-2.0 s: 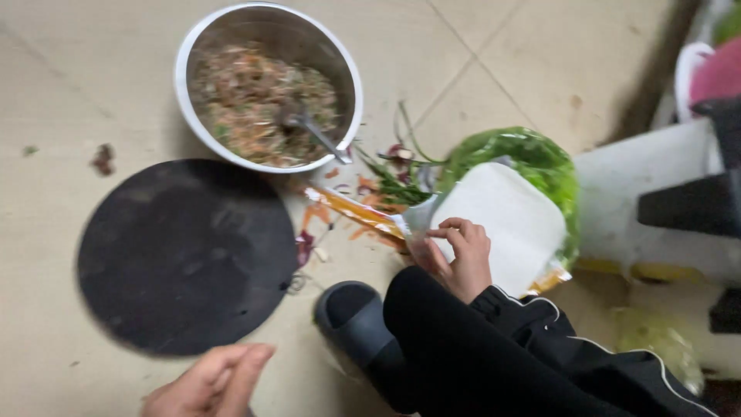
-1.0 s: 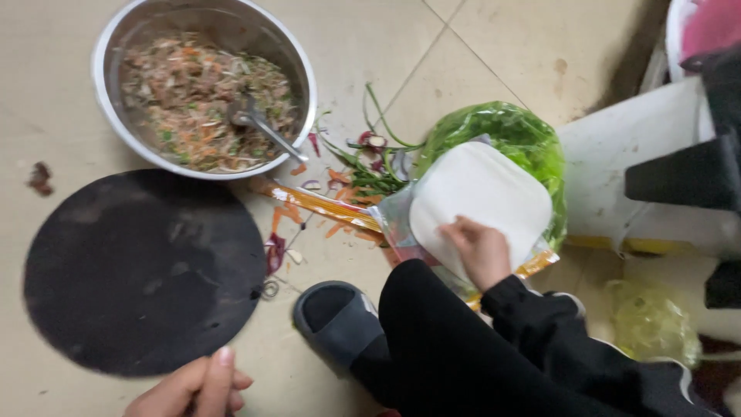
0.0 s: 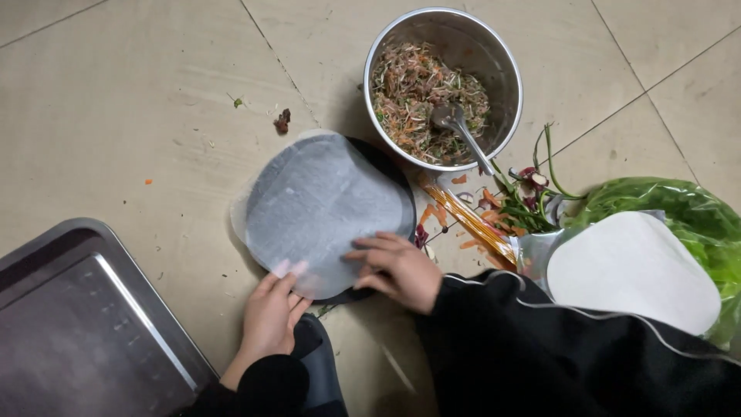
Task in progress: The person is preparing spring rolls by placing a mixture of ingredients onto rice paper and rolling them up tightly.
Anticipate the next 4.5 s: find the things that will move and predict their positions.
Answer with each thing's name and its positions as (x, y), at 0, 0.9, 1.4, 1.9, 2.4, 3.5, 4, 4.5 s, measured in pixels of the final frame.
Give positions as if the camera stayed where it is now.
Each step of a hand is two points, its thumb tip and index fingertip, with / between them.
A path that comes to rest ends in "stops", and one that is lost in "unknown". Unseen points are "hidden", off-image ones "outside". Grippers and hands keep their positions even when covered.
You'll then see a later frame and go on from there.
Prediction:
translucent rice paper sheet: (322, 214) (295, 212) (316, 219) (316, 219) (317, 210) stops
metal spoon: (462, 132) (462, 132) (462, 132) (445, 109) (414, 101) (417, 118) (420, 92) (413, 107)
stack of white rice paper with its packet: (633, 276) (601, 279) (562, 246) stops
left hand: (290, 277)/(290, 266) (287, 298)/(300, 301) (326, 307)/(340, 317) (352, 318)/(364, 330) (329, 291)/(320, 259) (329, 303)/(310, 259) stops
right hand: (362, 286)/(363, 271) (616, 356)/(613, 332) (513, 234)/(516, 185) (465, 124)/(456, 105) (429, 101)/(433, 103) (447, 111)/(432, 117) (448, 99)/(438, 91) (433, 105)/(424, 103)

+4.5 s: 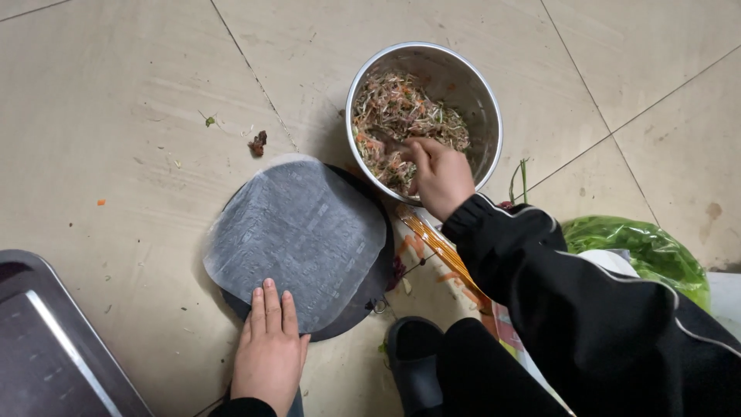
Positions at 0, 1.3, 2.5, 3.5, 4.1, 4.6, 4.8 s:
metal spoon: (399, 146) (398, 150) (336, 269) (331, 274) (412, 171) (391, 144) (397, 139)
portion of meat and vegetable filling: hidden (368, 134) (316, 283) stops
left hand: (308, 338)/(284, 295) (311, 343)/(312, 317) (315, 318)/(312, 317) (316, 317)/(312, 305) (314, 328)/(297, 300) (303, 332)/(287, 284) (303, 332)/(293, 287)
right hand: (420, 147)/(411, 142) (434, 150)/(420, 147) (378, 285)/(360, 276) (371, 286)/(350, 276) (455, 203)/(444, 189) (413, 150)/(405, 143) (429, 137)/(413, 136)

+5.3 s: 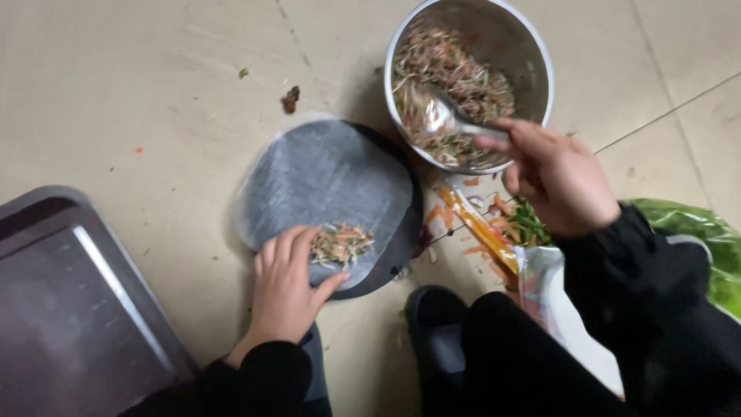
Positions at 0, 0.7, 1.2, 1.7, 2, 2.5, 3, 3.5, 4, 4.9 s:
translucent rice paper sheet: (325, 200) (322, 200) (325, 197) (329, 200) (329, 200) (326, 202) (324, 203) (319, 199) (319, 194) (320, 185)
metal spoon: (459, 124) (467, 133) (473, 138) (477, 153) stops
portion of meat and vegetable filling: (340, 243) (340, 244) (343, 240) (343, 243) (340, 242) (337, 244) (331, 248) (339, 246) (339, 240) (334, 227)
left hand: (350, 278)/(319, 230) (346, 274)/(325, 227) (341, 270)/(332, 230) (331, 266)/(331, 231) (331, 271)/(324, 228) (329, 277)/(325, 265) (335, 304)/(328, 285) (330, 271)/(327, 269) (324, 248)/(325, 243) (334, 239)/(328, 208)
right hand: (519, 130)/(489, 126) (442, 251)/(414, 236) (474, 181)/(486, 138) (356, 265)/(353, 218) (351, 267)/(352, 220) (353, 277)/(361, 254) (353, 243)/(356, 237) (372, 222)/(342, 207) (366, 258)/(361, 234) (338, 237)/(334, 205)

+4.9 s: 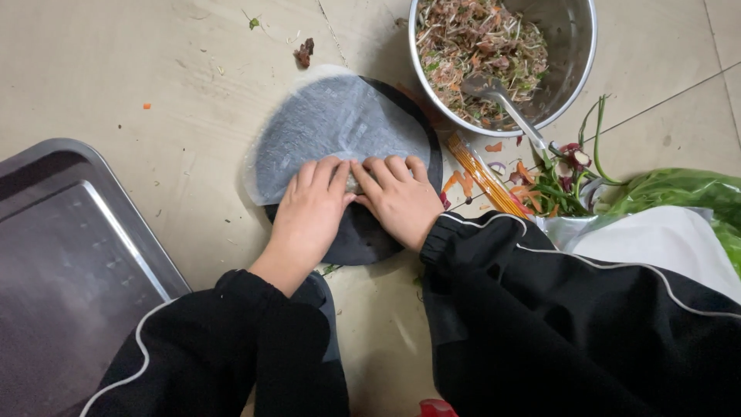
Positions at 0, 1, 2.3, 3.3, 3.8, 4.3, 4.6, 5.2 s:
translucent rice paper sheet: (338, 141) (337, 139) (335, 133) (340, 135) (341, 134) (338, 133) (329, 132) (311, 137)
portion of meat and vegetable filling: (352, 185) (353, 190) (350, 178) (348, 167) (348, 166) (349, 165) (346, 165) (324, 173)
left hand: (352, 198)/(346, 166) (348, 209)/(342, 178) (349, 192)/(335, 174) (380, 206)/(383, 151) (379, 204)/(385, 147) (382, 207)/(386, 149) (378, 201)/(381, 146) (327, 216)/(299, 158)
right hand: (356, 195)/(352, 161) (356, 205)/(358, 179) (358, 181)/(362, 162) (413, 158)/(409, 176) (414, 156)/(409, 174) (406, 161)/(406, 165) (389, 174)/(405, 146) (345, 213)/(358, 158)

